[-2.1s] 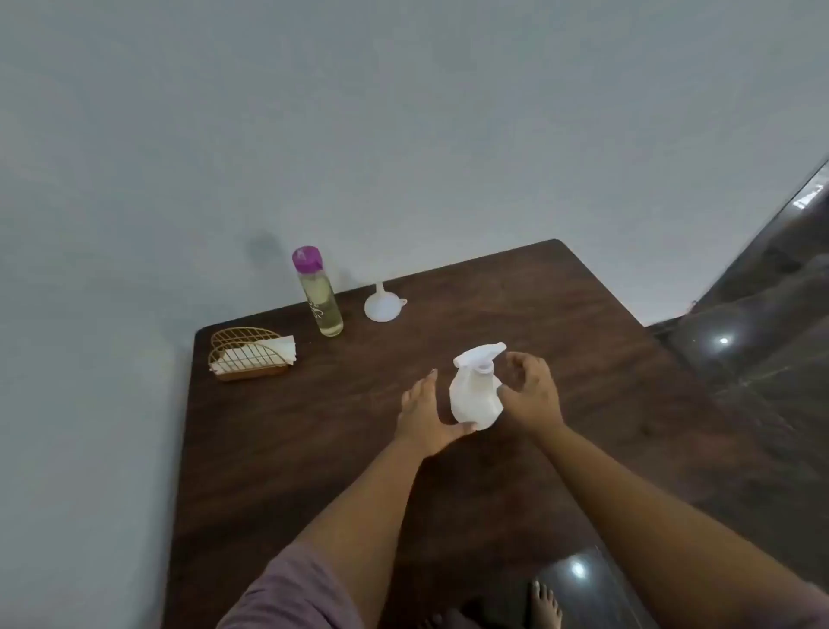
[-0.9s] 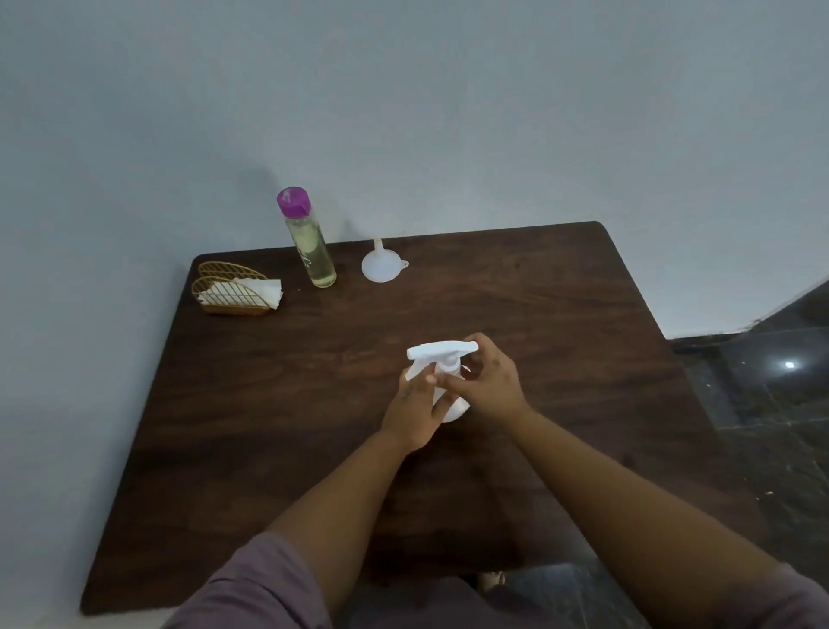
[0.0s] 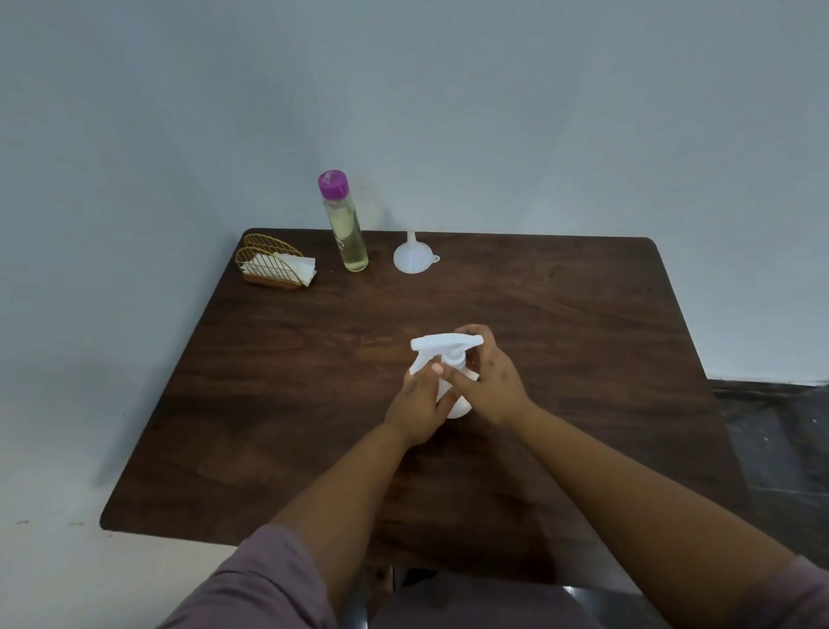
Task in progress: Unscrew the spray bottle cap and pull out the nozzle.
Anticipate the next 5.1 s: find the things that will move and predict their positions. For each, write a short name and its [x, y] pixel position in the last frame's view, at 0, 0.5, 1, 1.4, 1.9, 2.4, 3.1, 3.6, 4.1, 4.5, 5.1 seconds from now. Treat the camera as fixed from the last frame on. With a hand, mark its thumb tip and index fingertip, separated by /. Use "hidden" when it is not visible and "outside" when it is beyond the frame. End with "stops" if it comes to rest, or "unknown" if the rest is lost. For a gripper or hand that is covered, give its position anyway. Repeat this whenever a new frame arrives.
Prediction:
white spray nozzle with tube: [448, 344] [446, 340] [446, 340] [449, 339] [455, 320] [458, 273] [519, 218] [599, 192] [611, 230] [619, 245] [647, 320]
white spray bottle body: [455, 398] [456, 395] [455, 395] [458, 389] [456, 384] [459, 384] [460, 382] [447, 387] stops
left hand: [461, 383]/[451, 357] [461, 382]/[448, 357] [460, 383]/[442, 352] [465, 382]/[444, 354] [464, 390]/[448, 350] [457, 381]/[446, 347] [467, 376]/[474, 351] [456, 366]/[458, 348] [452, 348]/[457, 340] [446, 340]/[453, 338] [439, 283]/[433, 296]
right hand: [436, 366]/[454, 337] [437, 379]/[463, 331] [435, 374]/[466, 336] [453, 368]/[469, 337] [446, 339]/[454, 319] [446, 295]/[455, 267] [490, 248]/[507, 231] [549, 224]/[557, 218] [557, 256]/[559, 255] [562, 268]/[561, 259] [577, 326]/[598, 315]

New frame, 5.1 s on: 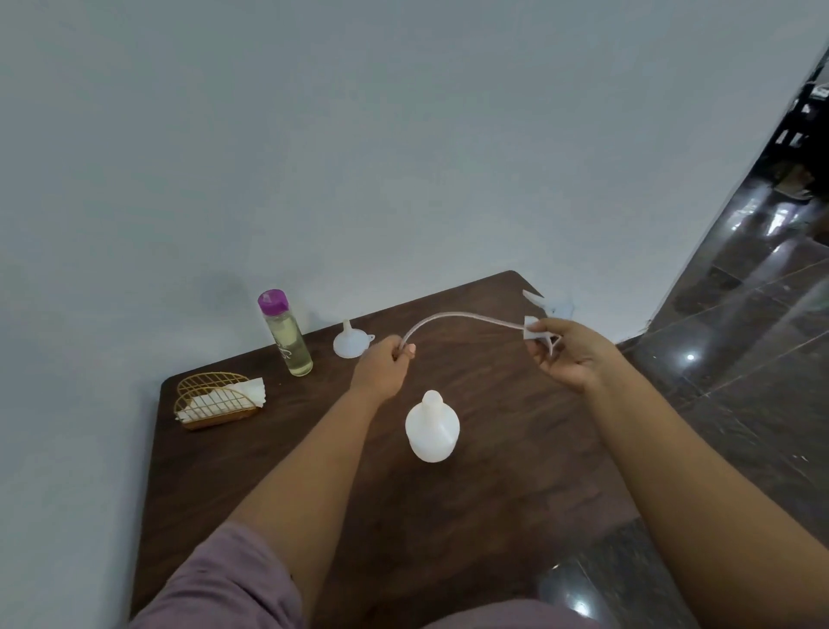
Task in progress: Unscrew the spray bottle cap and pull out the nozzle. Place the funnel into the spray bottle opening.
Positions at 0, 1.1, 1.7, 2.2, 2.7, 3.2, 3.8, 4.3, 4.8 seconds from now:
white spray nozzle with tube: [554, 313] [511, 441] stops
white plastic funnel: [351, 341] [351, 341] [351, 341] [351, 341] [351, 341] [351, 341] [351, 341] [355, 342] [378, 325]
left hand: [410, 343]/[406, 357] [508, 408]/[488, 384] [501, 392]/[487, 368] [459, 349]/[450, 328] [364, 380]/[349, 361] [349, 382]/[327, 363] [340, 354]/[318, 337] [350, 351]/[330, 337] [355, 315]/[360, 319]
right hand: [527, 327]/[534, 316] [524, 459]/[508, 413] [518, 411]/[510, 393] [465, 373]/[463, 355] [414, 359]/[413, 342] [387, 360]/[383, 338] [375, 333]/[377, 324] [374, 338]/[371, 336] [401, 318]/[394, 317]

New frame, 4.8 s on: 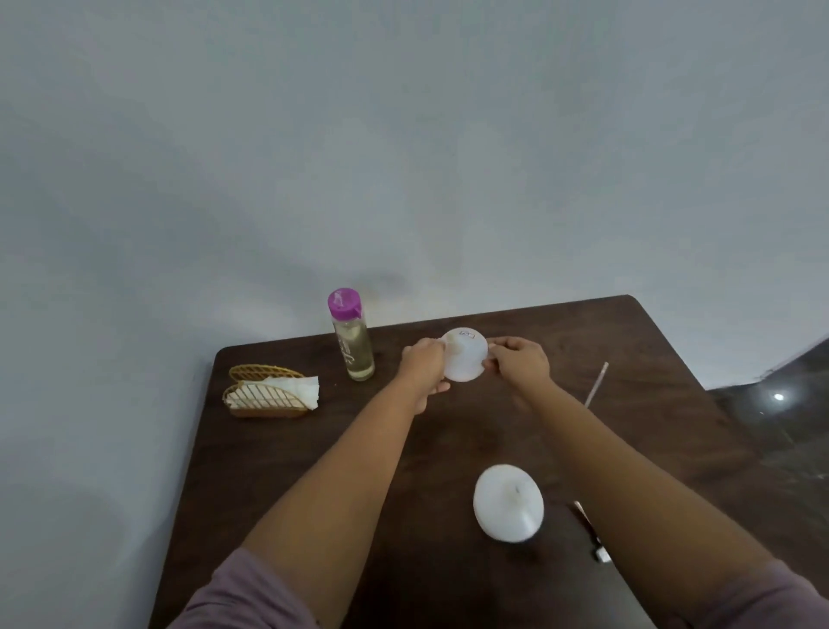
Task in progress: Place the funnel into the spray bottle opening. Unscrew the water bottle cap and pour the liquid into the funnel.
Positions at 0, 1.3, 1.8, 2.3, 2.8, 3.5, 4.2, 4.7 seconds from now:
white plastic funnel: [462, 354] [540, 465] [529, 473] [530, 477] [534, 475] [538, 484] stops
left hand: [438, 340]/[441, 340] [504, 477]/[502, 459] [498, 485]/[495, 468] [494, 484]/[473, 461] [490, 489]/[476, 461] [495, 492]/[477, 466] [424, 456]/[403, 431] [369, 392]/[336, 369]
right hand: [494, 352]/[484, 347] [585, 447]/[571, 437] [570, 454]/[559, 444] [571, 457]/[563, 443] [576, 465]/[566, 454] [584, 462]/[574, 446] [546, 426]/[542, 413] [461, 361]/[462, 341]

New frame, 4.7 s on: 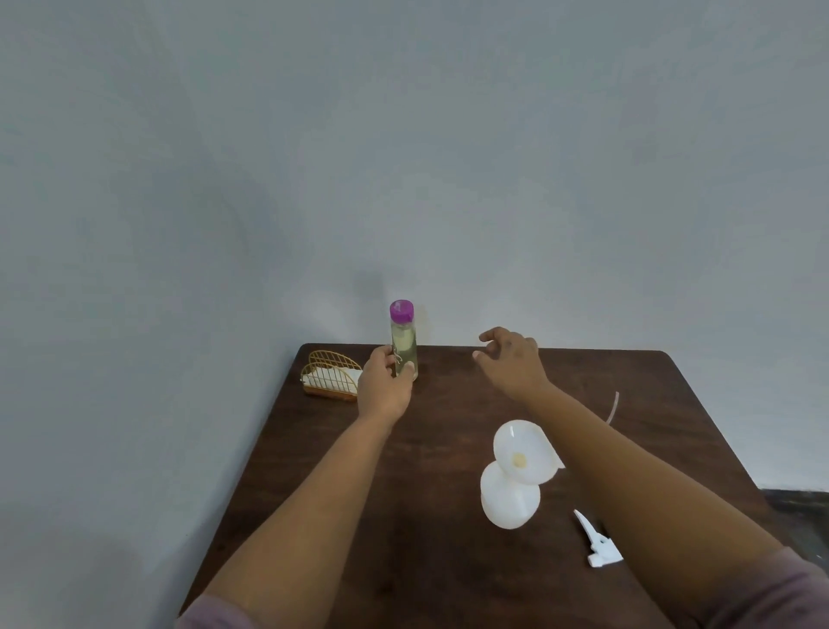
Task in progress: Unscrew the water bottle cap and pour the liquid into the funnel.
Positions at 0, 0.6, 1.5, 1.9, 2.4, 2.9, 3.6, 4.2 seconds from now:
clear water bottle: [405, 346] [403, 348] [405, 490] [424, 528] [417, 529] stops
purple bottle cap: [402, 311] [398, 307] [402, 441] [401, 456] [399, 477] [398, 499] [390, 479] hidden
left hand: [408, 360]/[388, 344] [412, 335]/[383, 311] [419, 473]/[411, 438] [434, 501]/[428, 483] [432, 535]/[418, 490] [425, 514]/[426, 474] [416, 516]/[419, 476] [435, 523]/[433, 482]
right hand: [477, 349]/[482, 339] [392, 317]/[396, 288] [395, 454]/[394, 424] [388, 474]/[408, 475] [378, 495]/[402, 481] [395, 521]/[378, 486] [367, 481]/[400, 471] [400, 503]/[385, 472]

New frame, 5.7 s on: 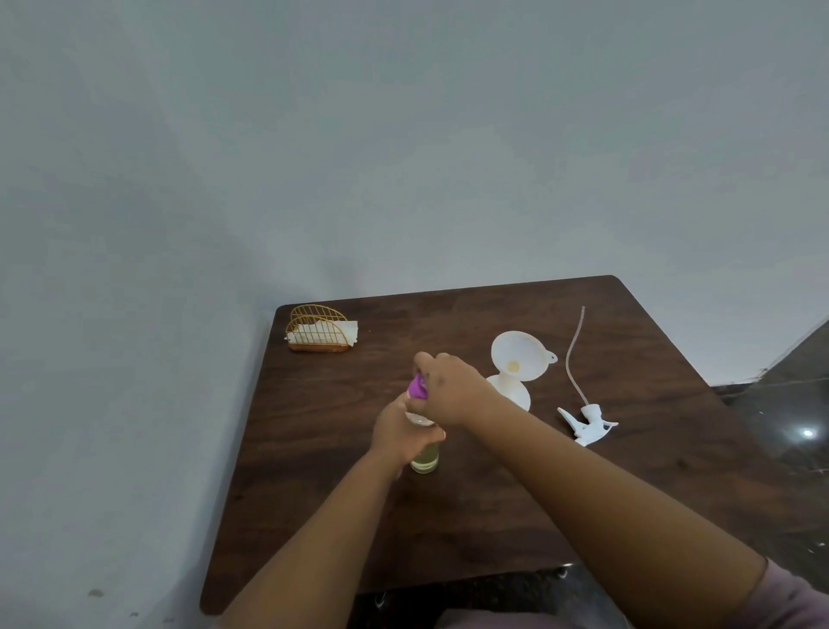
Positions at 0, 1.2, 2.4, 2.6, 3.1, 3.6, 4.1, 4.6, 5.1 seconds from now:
clear water bottle: [422, 442] [436, 430] [571, 430] [595, 391] [586, 332] [577, 330] [569, 323] stops
purple bottle cap: [418, 386] [600, 468] stops
left hand: [443, 436]/[434, 409] [456, 437]/[440, 409] [581, 436]/[579, 392] [561, 394]/[542, 362] [548, 396]/[494, 325] [545, 378]/[496, 333] [546, 371]/[499, 334] stops
right hand: [405, 399]/[414, 372] [577, 483]/[609, 458] [546, 424]/[558, 385] [575, 398]/[582, 367] [576, 351]/[571, 321] [547, 355]/[543, 323] [547, 351]/[535, 320] stops

